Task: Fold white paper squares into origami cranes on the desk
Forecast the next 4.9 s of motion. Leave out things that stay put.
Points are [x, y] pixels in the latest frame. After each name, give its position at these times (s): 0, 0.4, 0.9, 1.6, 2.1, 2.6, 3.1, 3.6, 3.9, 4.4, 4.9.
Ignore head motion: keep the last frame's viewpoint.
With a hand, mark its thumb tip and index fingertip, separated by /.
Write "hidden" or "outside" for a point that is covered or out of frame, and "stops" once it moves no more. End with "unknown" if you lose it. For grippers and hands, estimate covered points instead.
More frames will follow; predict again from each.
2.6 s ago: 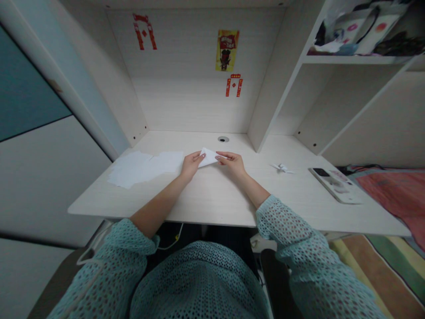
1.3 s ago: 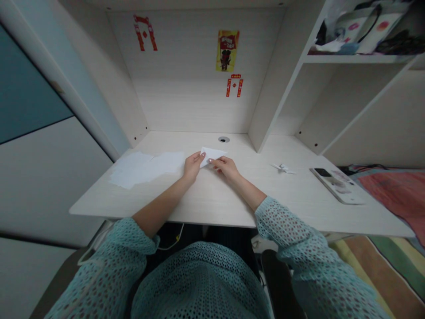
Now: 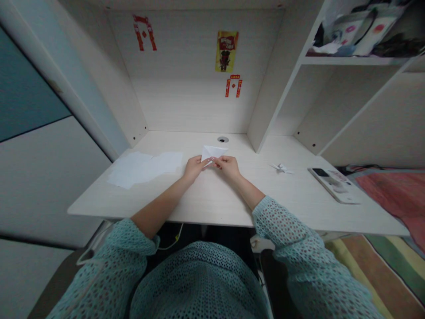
left hand: [212, 159]/[211, 158] [213, 161]/[212, 163] [214, 163]/[212, 164] [209, 161]/[206, 155] [211, 159]/[211, 161] [205, 154]/[205, 156] [196, 149]/[196, 150] [194, 149]/[193, 150] [190, 149]/[191, 154] stops
right hand: [213, 157]/[214, 165] [215, 156]/[217, 163] [222, 151]/[224, 159] [215, 161]/[217, 162] [215, 157]/[217, 164] [209, 163]/[211, 169] [207, 164]/[209, 170] [207, 165]/[211, 171] [207, 165]/[211, 171] [210, 163]/[211, 167] [210, 163]/[212, 167]

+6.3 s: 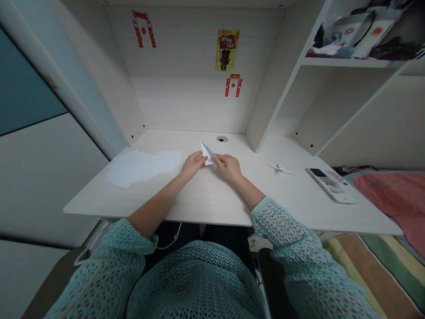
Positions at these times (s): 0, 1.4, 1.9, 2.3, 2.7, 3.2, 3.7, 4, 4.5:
white folded paper square: [208, 154] [210, 155] [211, 158] [210, 156] [211, 156] [210, 162] [209, 164] [209, 164] [207, 158]
left hand: [209, 158]/[210, 153] [202, 155]/[201, 158] [204, 157]/[205, 158] [204, 163]/[206, 156] [203, 165]/[207, 160] [212, 163]/[210, 153] [211, 160]/[209, 153] [211, 160]/[210, 153] [207, 156]/[205, 150]
right hand: [213, 159]/[211, 155] [219, 162]/[215, 156] [219, 164]/[217, 159] [217, 161]/[217, 157] [218, 158]/[222, 161] [213, 162]/[215, 159] [216, 157]/[215, 152] [216, 156]/[215, 151] [209, 159]/[211, 164]

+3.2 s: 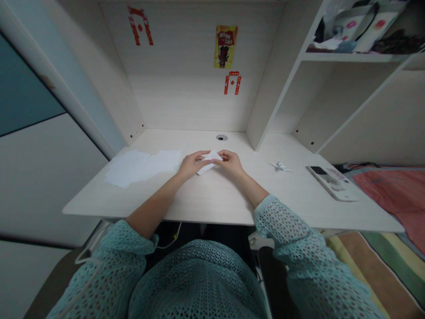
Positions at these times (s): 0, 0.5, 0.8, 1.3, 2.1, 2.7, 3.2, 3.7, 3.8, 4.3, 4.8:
white folded paper square: [210, 161] [209, 163] [209, 163] [207, 157] [206, 157] [207, 157] [208, 160] [208, 160] [209, 160] [209, 158] [201, 158]
left hand: [211, 162]/[210, 152] [210, 159]/[209, 152] [210, 159]/[210, 152] [206, 155]/[204, 149] [205, 153]/[203, 148] [209, 161]/[207, 163] [210, 164]/[207, 166] [209, 165]/[207, 167] [210, 165]/[208, 167] [212, 160]/[210, 159] [203, 148]/[203, 150]
right hand: [212, 161]/[215, 158] [215, 155]/[215, 150] [215, 155]/[215, 150] [208, 158]/[210, 163] [208, 158]/[210, 164] [211, 157]/[212, 162] [216, 154]/[217, 162] [218, 152]/[219, 158] [220, 150]/[220, 157] [214, 154]/[214, 162] [208, 159]/[211, 167]

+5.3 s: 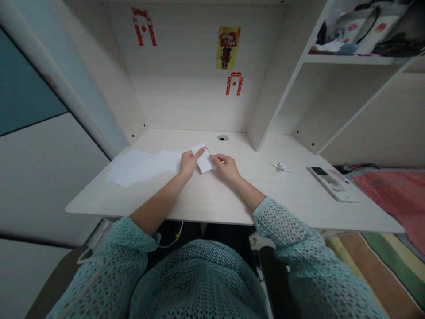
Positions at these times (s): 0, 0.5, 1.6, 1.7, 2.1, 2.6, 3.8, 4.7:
white folded paper square: [203, 158] [207, 161] [207, 156] [209, 157] [212, 152] [215, 159] [210, 154] [210, 159]
left hand: [206, 149]/[205, 151] [207, 151]/[209, 153] [209, 151]/[210, 157] [212, 154]/[211, 154] [212, 156]/[210, 149] [217, 165]/[217, 157] [200, 158]/[202, 157] [210, 158]/[208, 149]
right hand: [213, 157]/[210, 161] [210, 160]/[218, 170] [205, 167]/[209, 155] [206, 168]/[210, 155] [214, 158]/[212, 155] [216, 158]/[216, 161] [218, 157]/[216, 158] [215, 159]/[219, 151]

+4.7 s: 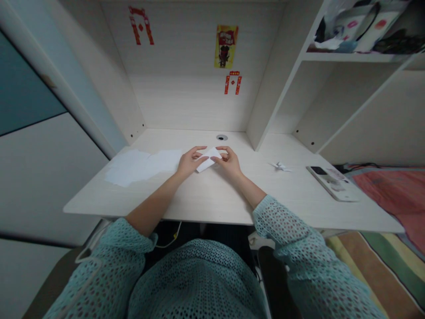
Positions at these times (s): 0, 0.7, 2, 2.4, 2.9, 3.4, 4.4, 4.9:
white folded paper square: [209, 159] [208, 160] [208, 156] [211, 150] [210, 153] [210, 153] [212, 156] [213, 153]
left hand: [208, 158]/[207, 148] [208, 157]/[207, 151] [205, 153]/[204, 149] [211, 157]/[208, 151] [211, 160]/[207, 163] [208, 157]/[206, 159] [210, 157]/[207, 159] [212, 159]/[209, 160]
right hand: [213, 158]/[217, 150] [216, 154]/[216, 150] [207, 161]/[209, 165] [213, 155]/[214, 161] stops

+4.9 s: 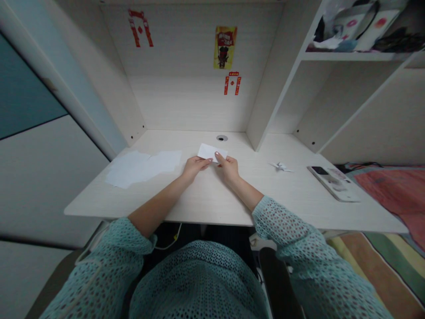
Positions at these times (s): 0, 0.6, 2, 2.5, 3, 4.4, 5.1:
left hand: [212, 159]/[209, 161] [207, 154]/[208, 159] [204, 152]/[208, 159] [209, 158]/[207, 159] [208, 157]/[205, 158] [206, 154]/[205, 153] [211, 160]/[211, 154]

